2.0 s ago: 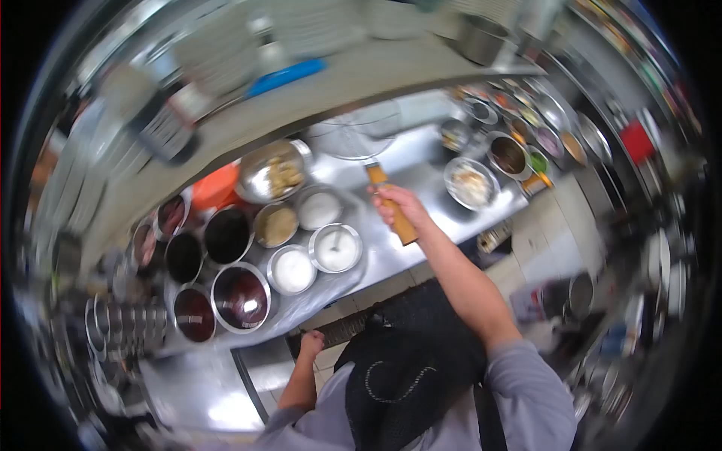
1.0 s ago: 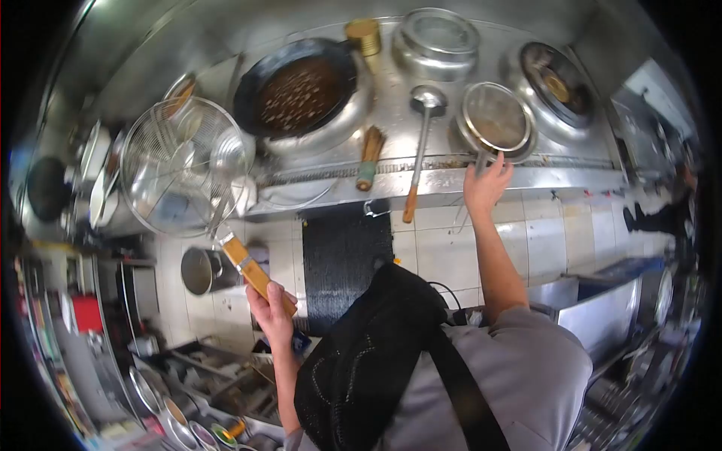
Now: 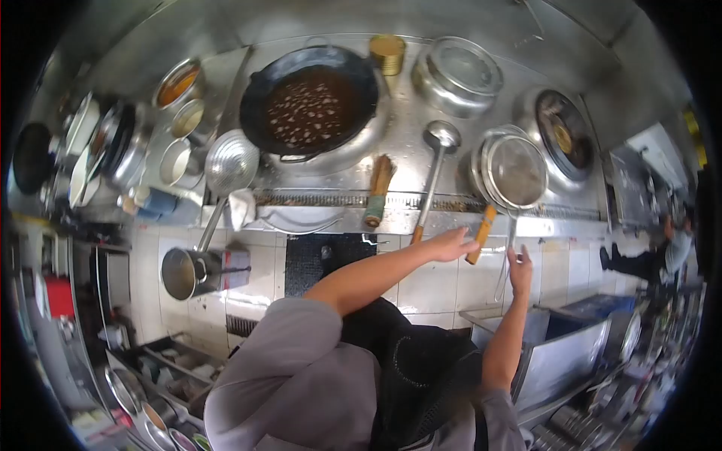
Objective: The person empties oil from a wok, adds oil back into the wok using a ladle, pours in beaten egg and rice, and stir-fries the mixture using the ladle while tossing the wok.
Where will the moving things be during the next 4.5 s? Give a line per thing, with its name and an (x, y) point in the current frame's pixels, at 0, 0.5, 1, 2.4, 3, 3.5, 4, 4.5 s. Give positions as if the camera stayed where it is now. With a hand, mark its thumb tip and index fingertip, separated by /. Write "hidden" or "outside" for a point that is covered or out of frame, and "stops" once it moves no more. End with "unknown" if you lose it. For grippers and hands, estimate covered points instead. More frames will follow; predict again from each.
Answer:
long steel ladle: (433, 175) (437, 175) (442, 175) (334, 58) (330, 55) (337, 42) (385, 32) (467, 41)
black wok: (309, 101) (309, 101) (309, 101) (308, 102) (307, 101) (305, 100) (339, 91) (407, 88)
white cloth: (241, 207) (241, 207) (245, 203) (282, 161) (284, 165) (275, 163) (302, 157) (376, 152)
left hand: (470, 243)/(462, 231) (230, 212)/(218, 208) (246, 205)/(241, 197) (291, 150)/(292, 149) (290, 158)/(288, 152) (281, 155)/(279, 150) (310, 150)/(306, 145) (386, 144)/(379, 138)
right hand: (513, 250)/(522, 247) (409, 237)/(431, 219) (411, 214)/(424, 210) (321, 86)/(329, 66) (320, 69)/(323, 60) (319, 46)/(325, 46) (380, 39)/(382, 47) (481, 61)/(482, 71)

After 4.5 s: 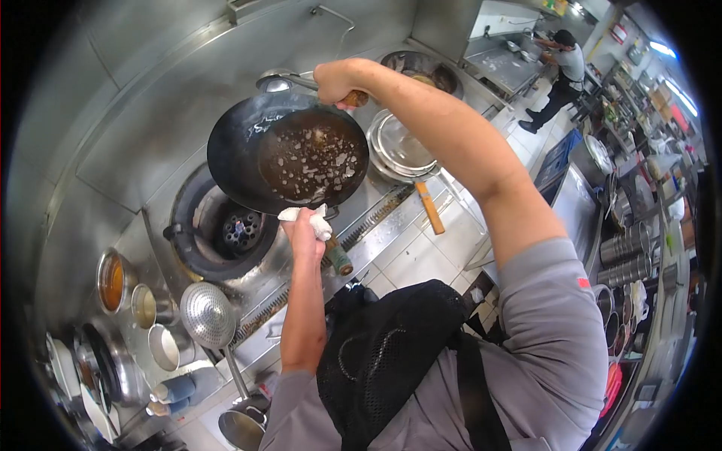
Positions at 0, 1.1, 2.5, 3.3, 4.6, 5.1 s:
long steel ladle: (305, 82) (401, 57) (381, 77) (313, 194) (348, 200) (340, 184)
black wok: (289, 153) (344, 109) (311, 100) (222, 220) stops
white cloth: (309, 221) (371, 171) (316, 198) (239, 288) (252, 344) (251, 342)
left hand: (311, 209)/(303, 209) (375, 160)/(354, 160) (318, 189)/(294, 178) (236, 275)/(239, 278) (258, 342)/(254, 346) (258, 341)/(245, 342)
right hand: (331, 97)/(337, 104) (414, 78)/(416, 83) (391, 122)/(393, 96) (346, 240)/(341, 215) (384, 245)/(375, 220) (370, 229)/(367, 206)

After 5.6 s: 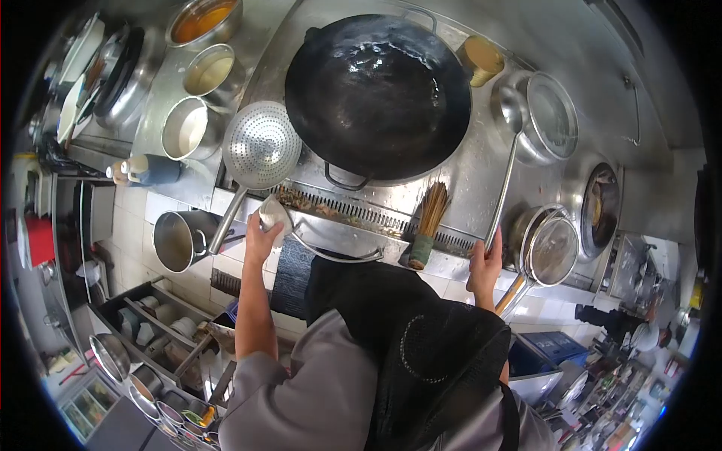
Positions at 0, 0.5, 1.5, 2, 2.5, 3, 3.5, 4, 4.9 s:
long steel ladle: (507, 178) (489, 201) (209, 28) (233, 22) (222, 20) (207, 26) (320, 47) (428, 133) (414, 131)
white cloth: (274, 216) (275, 216) (231, 252) (228, 245) (229, 248) (237, 225) (317, 186) (334, 185) (333, 190)
left hand: (281, 225)/(267, 209) (280, 225)/(263, 208) (231, 250)/(230, 234) (227, 244)/(224, 228) (229, 246)/(227, 229) (223, 225)/(237, 212) (297, 171)/(326, 171) (343, 173)/(337, 171) (329, 174)/(334, 173)
right hand: (481, 244)/(498, 227) (475, 263)/(491, 242) (223, 48)/(232, 29) (244, 48)/(258, 26) (227, 32)/(232, 33) (226, 21)/(232, 30) (385, 51)/(382, 75) (449, 200)/(454, 170) (446, 202)/(450, 171)

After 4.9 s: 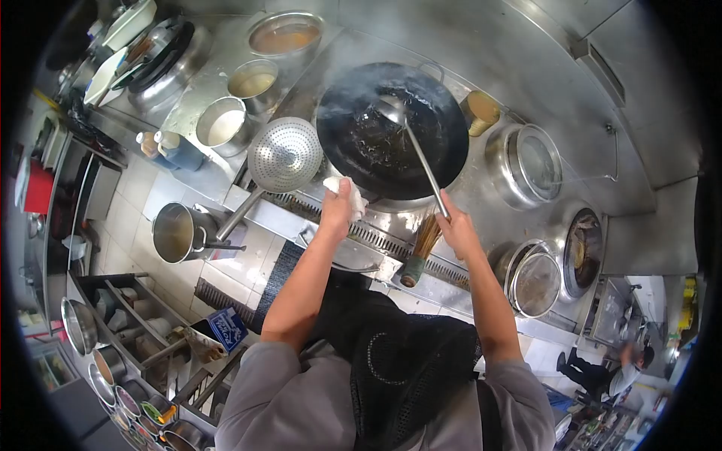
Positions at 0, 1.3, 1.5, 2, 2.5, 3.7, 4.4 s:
long steel ladle: (420, 156) (447, 179) (414, 201) (420, 199) (427, 200) (416, 182) (414, 157)
white cloth: (346, 196) (305, 217) (302, 222) (345, 191) (358, 195) (357, 192) (362, 189)
left hand: (347, 180)/(349, 183) (297, 203)/(306, 201) (297, 211)/(300, 206) (339, 175)/(347, 179) (366, 189)/(365, 185) (368, 185)/(368, 183) (376, 184)/(379, 185)
right hand: (441, 217)/(445, 191) (452, 247)/(463, 225) (439, 248)/(435, 235) (434, 241)/(430, 224) (438, 234)/(435, 219) (446, 211)/(429, 204) (431, 195)/(431, 182)

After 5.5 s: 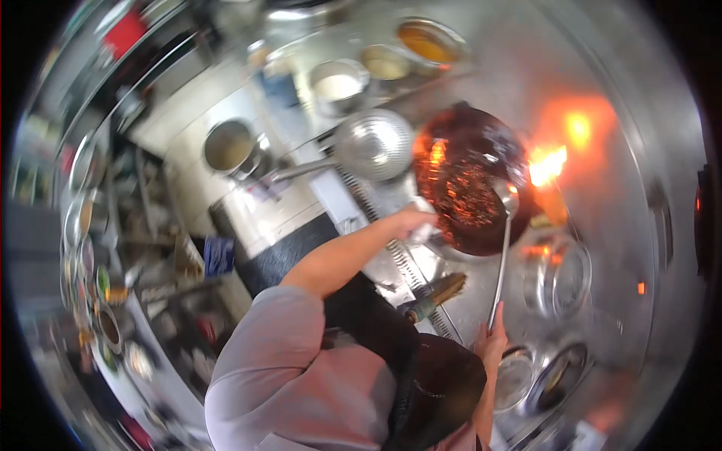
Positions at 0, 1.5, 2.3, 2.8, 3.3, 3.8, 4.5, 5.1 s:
long steel ladle: (504, 250) outside outside (515, 7) (487, 5) (438, 53) (442, 36) (518, 194)
black wok: (472, 180) outside outside outside (459, 64) (467, 159) (473, 163) (477, 186)
white cloth: (422, 220) (378, 25) (400, 20) (397, 13) (389, 94) (405, 186) (405, 194) (397, 218)
left hand: (436, 221)/(436, 219) (393, 32)/(382, 27) (408, 34)/(398, 6) (405, 26)/outside (400, 97)/(400, 88) (414, 184)/(417, 178) (419, 192)/(412, 189) (408, 205)/(404, 205)
right hand: (487, 327)/(504, 305) outside (499, 7)/(514, 7) (507, 13)/(511, 17) (471, 42)/(491, 35) (428, 72)/(443, 73) (434, 50)/(448, 58) (498, 254)/(512, 238)

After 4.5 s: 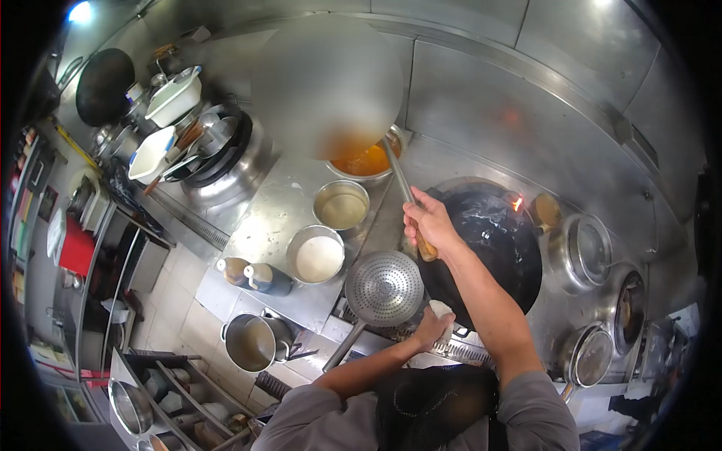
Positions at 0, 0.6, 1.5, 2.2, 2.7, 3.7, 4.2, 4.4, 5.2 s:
long steel ladle: (398, 175) (533, 270) (538, 342) outside outside outside outside outside (529, 320)
black wok: (476, 254) (488, 265) stops
white cloth: (441, 320) (444, 341) (387, 349) hidden hidden hidden hidden hidden (413, 362)
steel bowl of rice: hidden hidden outside outside outside outside (178, 410) (219, 376) (410, 272)
left hand: (453, 314)/(442, 310) (452, 332)/(444, 328) (388, 353)/(363, 342) outside outside outside (187, 429)/(183, 426) (227, 405)/(219, 398) (406, 305)/(400, 294)
right hand: (406, 207)/(414, 191) (540, 324)/(543, 301) (543, 397)/(550, 373) outside outside outside outside outside (532, 374)/(539, 348)

